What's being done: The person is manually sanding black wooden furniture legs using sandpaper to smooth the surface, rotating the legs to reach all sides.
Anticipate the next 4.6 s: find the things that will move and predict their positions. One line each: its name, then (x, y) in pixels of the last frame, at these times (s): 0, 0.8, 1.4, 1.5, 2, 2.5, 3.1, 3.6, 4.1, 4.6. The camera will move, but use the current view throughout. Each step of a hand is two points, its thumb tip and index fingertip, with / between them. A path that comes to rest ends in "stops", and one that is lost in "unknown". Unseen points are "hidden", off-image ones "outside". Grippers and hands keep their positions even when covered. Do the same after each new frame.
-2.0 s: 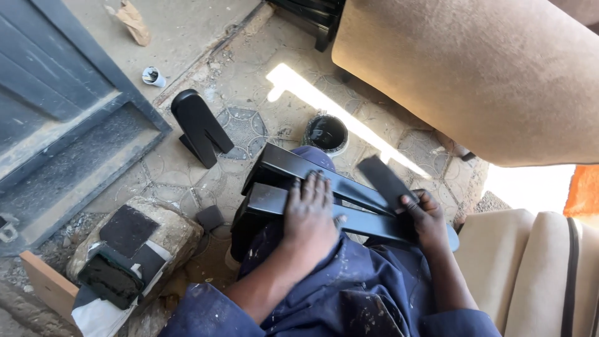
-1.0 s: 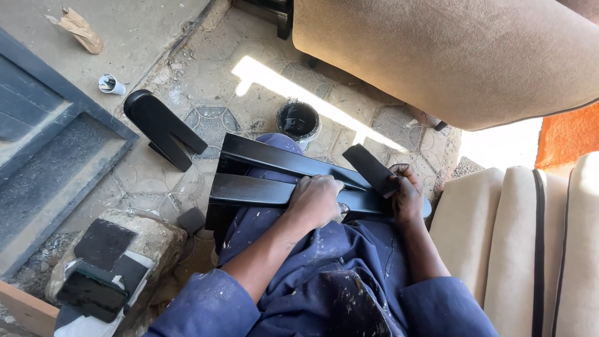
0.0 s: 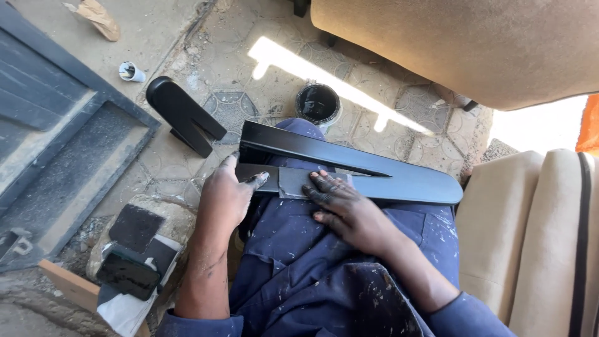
black V-shaped wooden furniture leg: (342, 170) (319, 166) (316, 167) (318, 167) (325, 162) (322, 161) (322, 163) (334, 142) (313, 121) (330, 171)
dark sandpaper sheet: (307, 183) (334, 183) (360, 187) (392, 188) (249, 184) (350, 174) (345, 176) (368, 164) (372, 205) (386, 206)
left hand: (263, 177)/(236, 158) (229, 177)/(235, 162) (243, 186)/(236, 163) (250, 193)/(238, 164) (230, 179)/(231, 169) (216, 162)/(231, 158) (249, 164)/(253, 167) (280, 123)/(274, 123) (362, 134)/(347, 132) (351, 176)/(330, 186)
right hand: (313, 215)/(302, 188) (330, 195)/(339, 174) (359, 199)/(365, 185) (392, 201)/(397, 190) (244, 202)/(259, 179) (339, 183)/(351, 179) (334, 179)/(347, 180) (360, 156)/(376, 165) (387, 181)/(378, 148) (408, 186)/(405, 171)

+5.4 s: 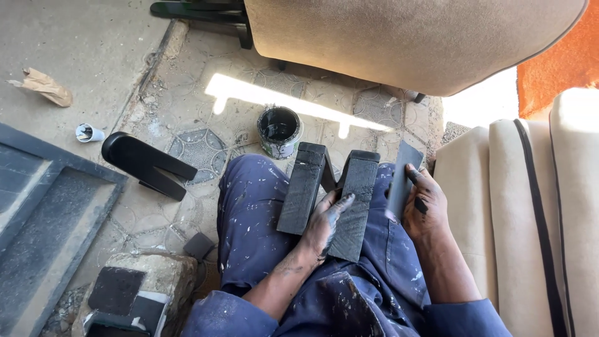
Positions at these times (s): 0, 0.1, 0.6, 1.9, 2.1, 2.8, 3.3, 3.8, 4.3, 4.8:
dark sandpaper sheet: (403, 181) (409, 183) (423, 169) (391, 168) (393, 173) (383, 190) (363, 193) (361, 192) (372, 181) (370, 189)
left hand: (354, 194)/(355, 189) (337, 191)/(355, 189) (342, 177)/(354, 174) (342, 180)/(357, 186) (347, 183)/(360, 191) (344, 178)/(356, 189) (348, 184)/(348, 193) (343, 192)/(348, 201) (347, 182)/(356, 194) (339, 182)/(355, 198)
right hand: (411, 167)/(410, 167) (417, 166)/(416, 168) (451, 163)/(449, 163) (382, 188)/(373, 183) (406, 160)/(406, 147) (386, 183)/(388, 180) (362, 201)/(374, 182) (355, 209)/(370, 186) (373, 206)/(382, 194) (383, 213)/(368, 195)

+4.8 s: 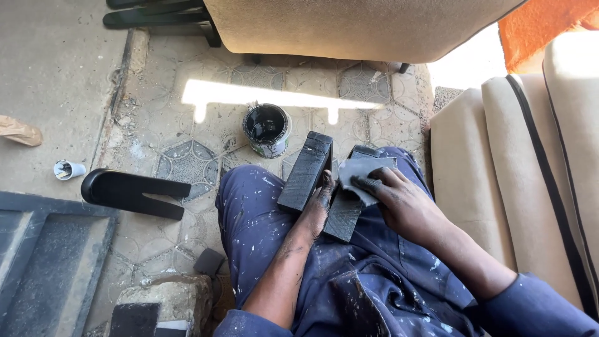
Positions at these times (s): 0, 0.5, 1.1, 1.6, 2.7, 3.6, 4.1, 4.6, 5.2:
black V-shaped wooden furniture leg: (332, 183) (330, 182) (320, 178) (318, 180) (325, 183) (328, 186) (326, 179) (336, 183) (336, 188)
dark sandpaper sheet: (363, 176) (381, 164) (361, 191) (360, 186) (373, 166) (379, 161) (379, 154) (381, 157) (384, 166)
left hand: (331, 173)/(350, 186) (322, 174)/(349, 188) (316, 174)/(321, 173) (316, 168)/(335, 171) (307, 165)/(344, 172) (308, 168)/(348, 179) (356, 204)/(351, 183) (356, 227)/(352, 184) (355, 238)/(354, 194)
right hand: (380, 199)/(362, 183) (393, 185)/(358, 171) (371, 212)/(337, 205) (372, 208)/(338, 190) (376, 175)/(351, 165) (387, 175)/(357, 164) (404, 165)/(375, 142) (380, 163)/(377, 164) (382, 174)/(379, 170)

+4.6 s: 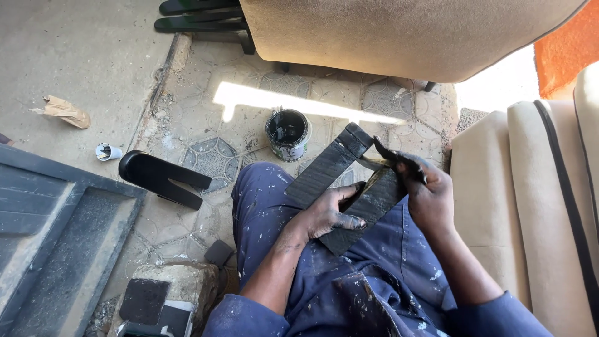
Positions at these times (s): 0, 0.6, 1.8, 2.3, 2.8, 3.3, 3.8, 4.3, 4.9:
black V-shaped wooden furniture leg: (351, 183) (351, 188) (354, 164) (351, 162) (349, 162) (350, 166) (350, 167) stops
dark sandpaper sheet: (399, 161) (400, 170) (453, 172) (419, 192) (398, 195) (413, 218) (433, 214) (400, 200) (428, 221)
left hand: (366, 227)/(368, 186) (365, 238)/(369, 196) (383, 229)/(378, 177) (389, 221)/(374, 175) (388, 223)/(376, 177) (389, 227)/(374, 180) (379, 228)/(369, 174) (388, 231)/(377, 196) (390, 232)/(378, 188)
right hand: (397, 167)/(394, 168) (398, 178)/(396, 173) (465, 171)/(458, 165) (404, 193)/(405, 187) (382, 199)/(398, 172) (396, 205)/(411, 202) (419, 205)/(418, 194) (375, 200)/(387, 183) (399, 216)/(414, 209)

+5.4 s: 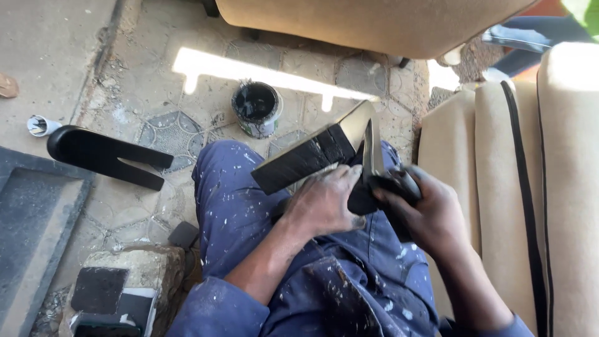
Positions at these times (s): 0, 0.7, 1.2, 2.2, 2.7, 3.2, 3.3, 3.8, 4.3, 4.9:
black V-shaped wooden furniture leg: (329, 154) (328, 157) (329, 155) (355, 173) stops
dark sandpaper sheet: (397, 198) (386, 195) (385, 194) (429, 209) (440, 236) (450, 174) (446, 180) (431, 188) (400, 197) (403, 195)
left hand: (370, 219)/(359, 170) (370, 217)/(359, 172) (365, 218)/(359, 182) (382, 236)/(376, 178) (382, 240)/(381, 183) (379, 239)/(379, 182) (379, 239)/(379, 182) (382, 241)/(380, 186) (386, 238)/(369, 200) (389, 236)/(374, 187)
right hand: (371, 199)/(390, 187) (366, 195)/(388, 185) (357, 197)/(380, 182) (413, 214)/(412, 215) (445, 246)/(392, 205) (441, 175)/(445, 156) (440, 188)/(439, 162) (413, 193)/(413, 184) (401, 197)/(395, 200) (411, 200)/(398, 194)

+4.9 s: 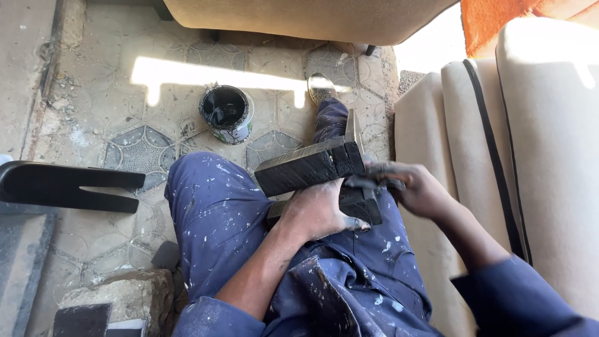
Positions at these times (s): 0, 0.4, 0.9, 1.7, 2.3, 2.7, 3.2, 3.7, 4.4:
black V-shaped wooden furniture leg: (326, 171) (323, 168) (322, 167) (322, 167) (322, 173) (323, 184) (319, 179) (317, 179) (310, 180)
dark sandpaper sheet: (373, 183) (416, 191) (393, 217) (383, 213) (376, 177) (353, 177) (350, 164) (346, 159) (358, 174)
left hand: (364, 226)/(345, 179) (362, 217)/(349, 178) (350, 187)/(350, 181) (346, 185)/(349, 181) (351, 194)/(348, 193) (308, 160)/(303, 175) (317, 133)/(317, 149) (317, 130)/(315, 148) (313, 132)/(312, 150)
right hand: (381, 187)/(367, 183) (429, 184)/(422, 178) (372, 216)/(384, 198) (361, 208)/(378, 201) (350, 157)/(358, 135) (326, 160)/(332, 141) (328, 151)/(347, 153) (323, 135)/(349, 143) (337, 161)/(365, 172)

